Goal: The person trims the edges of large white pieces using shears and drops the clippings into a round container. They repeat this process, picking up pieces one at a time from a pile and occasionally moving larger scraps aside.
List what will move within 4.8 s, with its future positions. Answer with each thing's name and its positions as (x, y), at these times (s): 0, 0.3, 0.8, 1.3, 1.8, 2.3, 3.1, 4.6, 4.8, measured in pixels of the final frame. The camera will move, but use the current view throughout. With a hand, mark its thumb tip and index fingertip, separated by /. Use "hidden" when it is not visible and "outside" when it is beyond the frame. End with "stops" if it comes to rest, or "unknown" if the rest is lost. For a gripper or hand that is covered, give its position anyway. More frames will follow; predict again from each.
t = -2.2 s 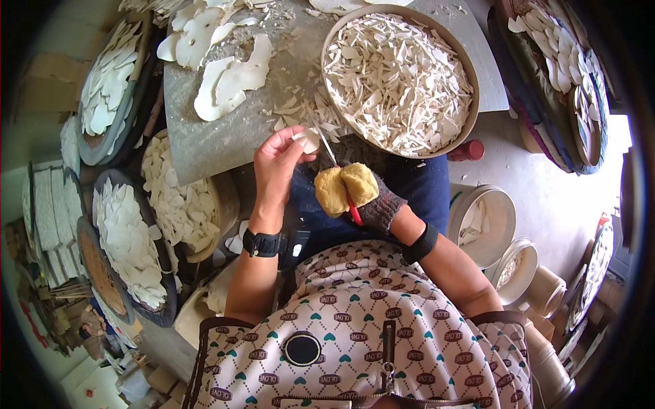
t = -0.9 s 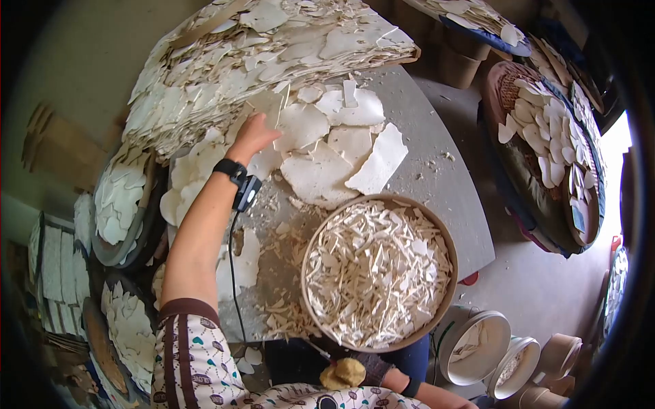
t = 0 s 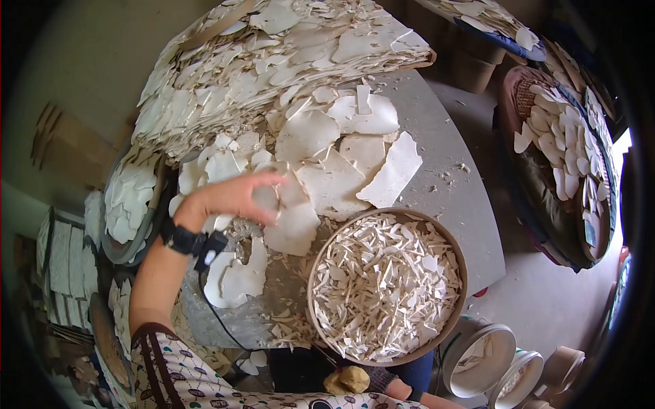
red shears with yellow padded handles: (343, 375) (344, 372) (346, 372) (336, 375) (328, 388) (328, 396) (318, 389) stops
bunch of white slices: hidden (286, 98) (285, 106) (229, 108) (243, 276) (250, 291) stops
oblong white piece: hidden hidden hidden hidden hidden (245, 277) (286, 366) (278, 356) (280, 355)
left hand: (273, 214)/(286, 184) (290, 109)/(272, 109) (287, 109)/(283, 106) (217, 110)/(214, 103) (230, 270)/(228, 246) (251, 292)/(244, 288) (276, 369)/(276, 356) (272, 362)/(262, 346) (275, 359)/(266, 343)
right hand: (340, 372)/(335, 365) (348, 355)/(343, 348) (348, 348)/(345, 339) (336, 377)/(332, 367) (327, 405)/(326, 389) outside/(324, 394) (316, 395)/(310, 388) stops

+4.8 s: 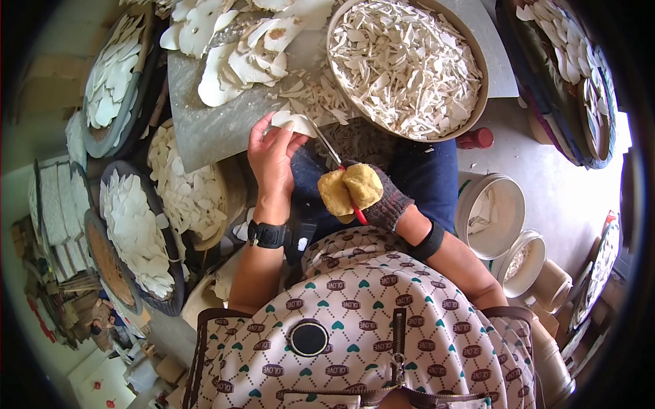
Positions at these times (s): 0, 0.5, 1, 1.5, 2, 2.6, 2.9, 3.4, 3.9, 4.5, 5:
red shears with yellow padded handles: (345, 176) (342, 169) (343, 176) (343, 173) (329, 186) (351, 181) (349, 154) (343, 172) (343, 170) (345, 164) (328, 183)
oblong white piece: (294, 124) (304, 124) (307, 129) (309, 137) hidden hidden hidden hidden hidden hidden hidden
narrow white piece: hidden hidden hidden hidden (250, 32) (245, 36) (285, 79) (302, 118) (310, 123) (310, 128) hidden
left hand: (289, 125)/(275, 113) (298, 125)/(292, 105) (300, 126)/(297, 107) (304, 132)/(294, 118) (193, 106)/(188, 96) (240, 50)/(231, 43) (274, 96)/(268, 90) (289, 116)/(283, 105) (299, 119)/(296, 108) (308, 123)/(309, 113) (183, 138)/(178, 129)
right hand: (337, 197)/(334, 186) (334, 190)/(329, 178) (335, 200)/(328, 185) (332, 203)/(330, 186) (333, 207)/(323, 180) (350, 198)/(344, 176) (351, 157)/(340, 165) (333, 208)/(332, 181) (331, 198)/(327, 182) (333, 191)/(329, 177) (327, 207)/(322, 190)

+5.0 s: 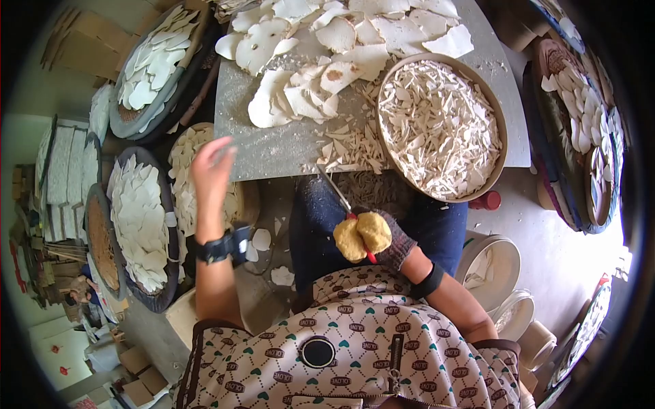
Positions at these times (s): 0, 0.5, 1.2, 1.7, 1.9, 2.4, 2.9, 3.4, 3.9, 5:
red shears with yellow padded handles: (355, 223) (373, 225) (373, 230) (372, 236) (363, 237) (364, 238) (387, 229) (382, 213) (371, 195) (375, 210)
white slice with brown spot: (339, 76) (342, 75) (328, 66) (241, 224) (245, 293) hidden hidden hidden hidden hidden
small white sliver: hidden hidden hidden hidden hidden hidden (335, 108) (335, 109) (360, 145) (277, 162)
left hand: (231, 151)/(228, 140) (334, 86)/(323, 78) (327, 74)/(314, 68) (239, 228)/(241, 221) (242, 295)/(246, 290) (206, 264)/(206, 258) (324, 119)/(314, 119) (328, 118)/(323, 112) (342, 149)/(341, 143) (269, 160)/(270, 155)
right hand: (351, 245)/(349, 228) (369, 233)/(367, 225) (370, 236)/(367, 229) (386, 230)/(368, 238) (375, 230)/(365, 246) (374, 240)/(360, 243) (384, 240)/(382, 227) (373, 236)/(374, 219) (361, 214)/(359, 204) (367, 234)/(368, 215)

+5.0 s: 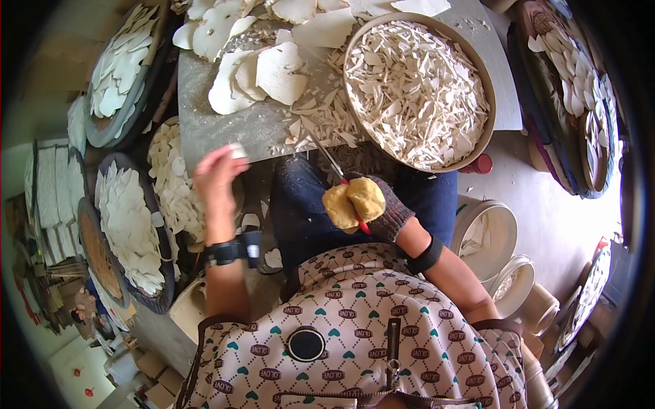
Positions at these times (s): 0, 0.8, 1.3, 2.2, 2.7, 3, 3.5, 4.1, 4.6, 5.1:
red shears with yellow padded handles: (348, 190) (353, 217) (363, 184) (359, 184) (356, 187) (359, 195) (363, 197) (370, 183) (360, 193) (360, 184)
small white scrap: hidden (316, 85) (337, 139) (339, 139) (170, 168) hidden hidden hidden hidden hidden
round white slice with brown rim: (294, 9) (294, 9) (294, 9) (294, 9) (294, 9) (294, 9) (284, 6) (326, 138) (312, 137) (328, 149)
left hand: (229, 152)/(231, 146) (309, 95)/(306, 92) (330, 143)/(325, 129) (337, 136)/(337, 127) (179, 167)/(170, 157) (267, 46)/(267, 38) (278, 8)/(276, 8) (324, 145)/(310, 117) (314, 143)/(294, 115) (324, 155)/(312, 122)
right hand: (341, 217)/(341, 196) (350, 214)/(341, 210) (349, 205)/(347, 189) (347, 202)/(347, 191) (347, 205)/(341, 196) (353, 205)/(349, 200) (359, 211)/(354, 205) (356, 201)/(352, 189) (348, 209)/(342, 202) (350, 204)/(347, 195)

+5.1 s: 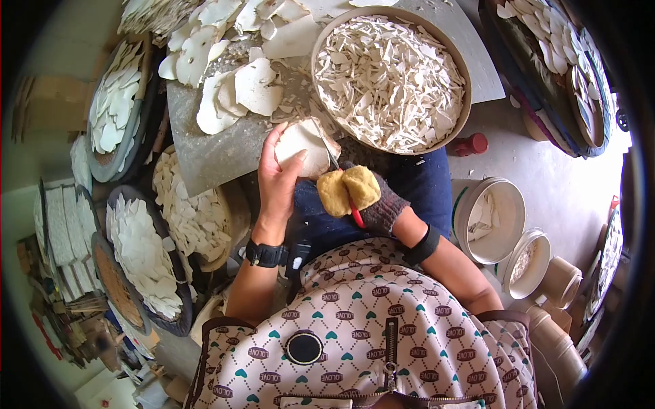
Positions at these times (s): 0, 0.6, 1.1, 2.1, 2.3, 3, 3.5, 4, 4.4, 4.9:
left hand: (301, 154)/(286, 125) (308, 161)/(301, 131) (300, 143)/(282, 125) (307, 149)/(299, 127) (306, 150)/(299, 127) (299, 145)/(282, 127) (309, 148)/(296, 126) (292, 144)/(286, 125) (294, 146)/(292, 129) (303, 152)/(303, 134)
right hand: (336, 198)/(332, 189) (339, 194)/(335, 185) (337, 210)/(337, 188) (342, 209)/(340, 195) (342, 210)/(341, 197) (343, 200)/(341, 188) (346, 197)/(344, 187) (340, 216)/(334, 194) (339, 208)/(334, 195) (340, 209)/(337, 193)

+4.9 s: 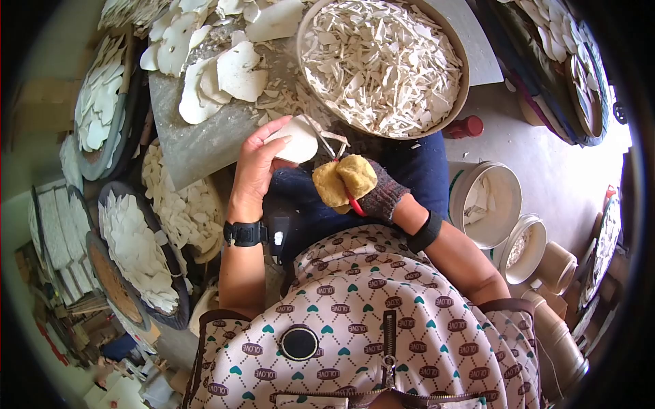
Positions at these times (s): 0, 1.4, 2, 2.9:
red shears with yellow padded handles: (339, 169) (345, 190) (373, 193) (347, 189)
left hand: (289, 139)/(289, 120) (278, 140)/(288, 108) (498, 88)/(505, 62) unknown
right hand: (331, 198)/(327, 180) (343, 199)/(346, 206) (352, 229)/(351, 225) (343, 201)/(340, 207)

